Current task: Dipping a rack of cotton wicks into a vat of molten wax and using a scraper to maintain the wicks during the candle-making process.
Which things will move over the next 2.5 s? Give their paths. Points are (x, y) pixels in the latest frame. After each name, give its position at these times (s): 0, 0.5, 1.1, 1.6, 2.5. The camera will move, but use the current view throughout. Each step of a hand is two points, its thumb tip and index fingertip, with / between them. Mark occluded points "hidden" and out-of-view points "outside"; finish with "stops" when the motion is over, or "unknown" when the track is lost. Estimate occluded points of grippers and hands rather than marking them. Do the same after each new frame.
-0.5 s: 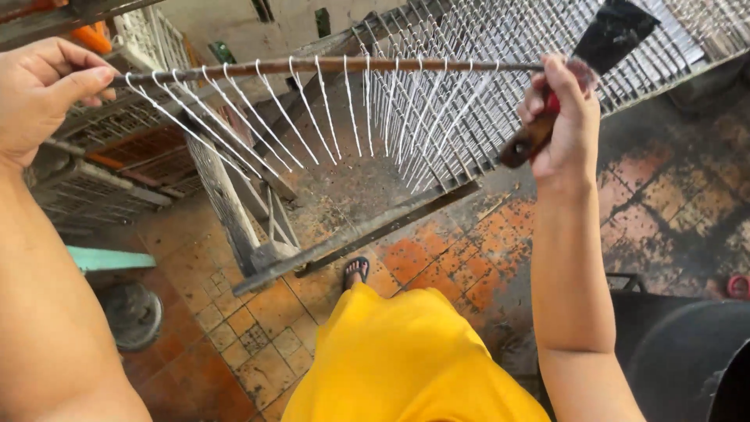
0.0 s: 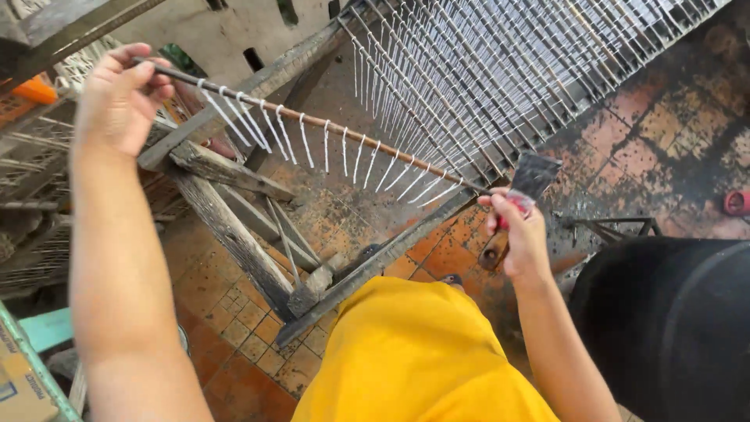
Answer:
thin rod with hanging white cotton wicks: (322, 124) (367, 118) (388, 107) stops
metal scraper with red and brown handle: (518, 209) (484, 224) (481, 223) (479, 216) (481, 216)
left hand: (154, 72)/(142, 53) (276, 41)/(279, 38) (309, 28)/(322, 22) (390, 143)/(391, 140) (419, 166)/(412, 156)
right hand: (495, 199)/(491, 194) (469, 209)/(470, 209) (468, 207)/(470, 207) (467, 202)/(469, 202) (467, 201)/(471, 201)

